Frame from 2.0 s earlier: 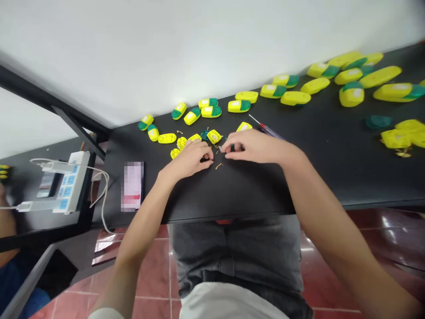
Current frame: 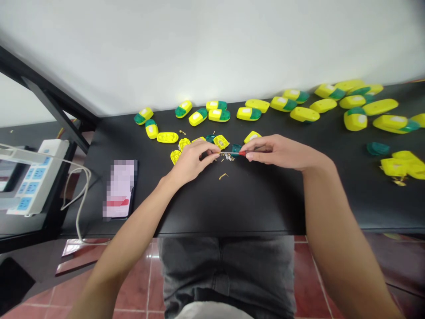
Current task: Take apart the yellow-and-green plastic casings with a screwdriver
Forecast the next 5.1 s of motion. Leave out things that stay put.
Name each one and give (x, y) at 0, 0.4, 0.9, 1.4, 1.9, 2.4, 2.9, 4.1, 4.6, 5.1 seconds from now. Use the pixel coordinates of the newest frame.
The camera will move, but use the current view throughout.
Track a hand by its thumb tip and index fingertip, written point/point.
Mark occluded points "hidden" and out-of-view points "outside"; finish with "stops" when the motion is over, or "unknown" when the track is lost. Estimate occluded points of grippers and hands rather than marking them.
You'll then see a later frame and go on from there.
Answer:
screwdriver with red and dark handle: (247, 153) (246, 151) (246, 151) (248, 152) (248, 153) (248, 153) (249, 154) (249, 154) (249, 154) (253, 147)
right hand: (243, 158)/(238, 158) (243, 154)/(243, 157) (242, 154)/(246, 162) (244, 158)/(241, 157) (245, 156)/(243, 161) (245, 157)/(240, 159) (246, 162)/(240, 157) (246, 159)/(240, 155) (246, 156)/(242, 156) (248, 148)/(257, 159)

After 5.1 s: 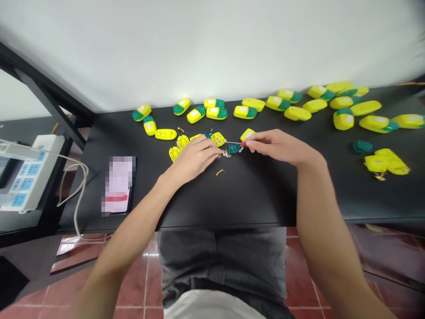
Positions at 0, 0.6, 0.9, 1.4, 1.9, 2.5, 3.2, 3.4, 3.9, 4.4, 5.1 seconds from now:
screwdriver with red and dark handle: (249, 144) (246, 147) (245, 149) (245, 149) (243, 148) (244, 148) (242, 149) (250, 141) (260, 130) stops
left hand: (219, 158)/(222, 160) (214, 147)/(215, 147) (214, 148)/(216, 148) (214, 149)/(216, 149) (214, 149)/(215, 148) (216, 149)/(216, 150) (219, 155)/(217, 154) (218, 153)/(217, 155) (209, 142)/(211, 146) (207, 153)/(211, 152) (206, 154)/(209, 153)
right hand: (244, 145)/(253, 155) (243, 152)/(243, 151) (242, 154)/(242, 153) (242, 153)/(242, 153) (241, 150)/(240, 157) (239, 154)/(235, 154) (239, 143)/(237, 153) (248, 136)/(244, 144) (257, 133)/(255, 131) (219, 152)/(216, 153) (216, 157)/(215, 160)

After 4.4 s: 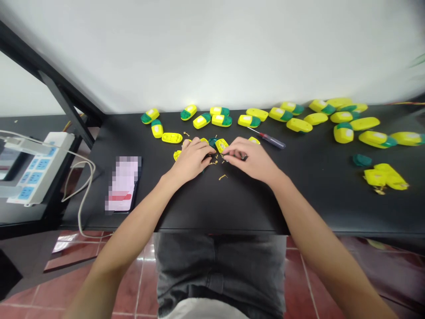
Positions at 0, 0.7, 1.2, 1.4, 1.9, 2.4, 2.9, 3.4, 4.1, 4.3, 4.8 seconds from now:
left hand: (211, 158)/(215, 157) (210, 159)/(213, 158) (210, 159)/(214, 159) (213, 156)/(217, 157) (213, 155)/(218, 156) (218, 163)/(221, 164) (220, 162)/(221, 163) (217, 161)/(222, 162) (216, 161)/(219, 166) (215, 158)/(224, 159) (223, 158)/(226, 149)
right hand: (224, 158)/(221, 158) (220, 162)/(219, 165) (219, 167)/(218, 168) (220, 166)/(220, 169) (224, 162)/(223, 164) (226, 162)/(222, 162) (223, 166)/(219, 167) (226, 166)/(223, 168) (223, 170)/(220, 170) (222, 169)/(220, 169) (223, 159)/(221, 159)

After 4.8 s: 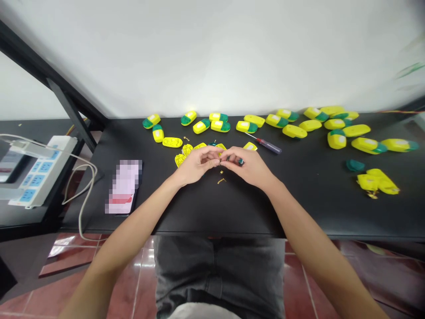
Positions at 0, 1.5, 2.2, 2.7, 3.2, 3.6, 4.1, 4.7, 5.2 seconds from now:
bent brass contact strip: (222, 181) hidden hidden hidden hidden hidden (229, 159) stops
left hand: (221, 162)/(224, 154) (225, 181)/(217, 178) (216, 173)/(212, 174) (224, 175)/(223, 172) (222, 168)/(224, 170) (222, 162)/(224, 166) (227, 161)/(226, 162) stops
right hand: (221, 163)/(219, 162) (224, 162)/(218, 167) (229, 160)/(219, 164) (231, 157)/(222, 153) (229, 159)/(224, 152) (229, 159)/(228, 151) (230, 160)/(233, 152) (230, 168)/(233, 156) (230, 165)/(233, 154)

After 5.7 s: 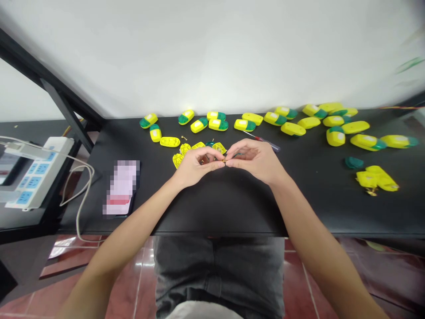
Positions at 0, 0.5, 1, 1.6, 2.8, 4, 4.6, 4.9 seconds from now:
bent brass contact strip: (225, 160) (224, 160) (223, 160) (222, 157) (223, 158) (223, 158) (227, 166) (230, 173)
left hand: (229, 165)/(223, 162) (228, 164)/(222, 161) (226, 164)/(222, 163) (224, 161)/(222, 160) (224, 160)/(223, 159) (225, 162)/(224, 159) (229, 169)/(226, 169) (231, 176)/(229, 177)
right hand: (224, 168)/(229, 156) (223, 169)/(228, 156) (220, 166)/(227, 157) (221, 159)/(225, 158) (223, 161)/(228, 156) (223, 162)/(227, 157) (227, 173)/(229, 165) (229, 177)/(232, 173)

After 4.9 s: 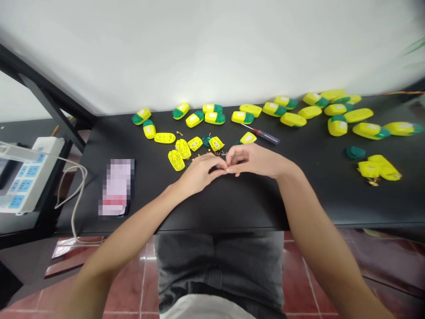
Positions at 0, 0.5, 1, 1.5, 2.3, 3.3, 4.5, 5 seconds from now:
screwdriver with red and dark handle: (262, 134) (262, 134) (262, 134) (262, 134) (262, 134) (262, 134) (276, 114) (256, 143)
right hand: (225, 174)/(229, 168) (228, 176)/(226, 169) (229, 176)/(222, 167) (228, 174)/(223, 166) (229, 174)/(224, 165) (225, 176)/(220, 168) (277, 114)/(285, 110) (274, 130)/(270, 129)

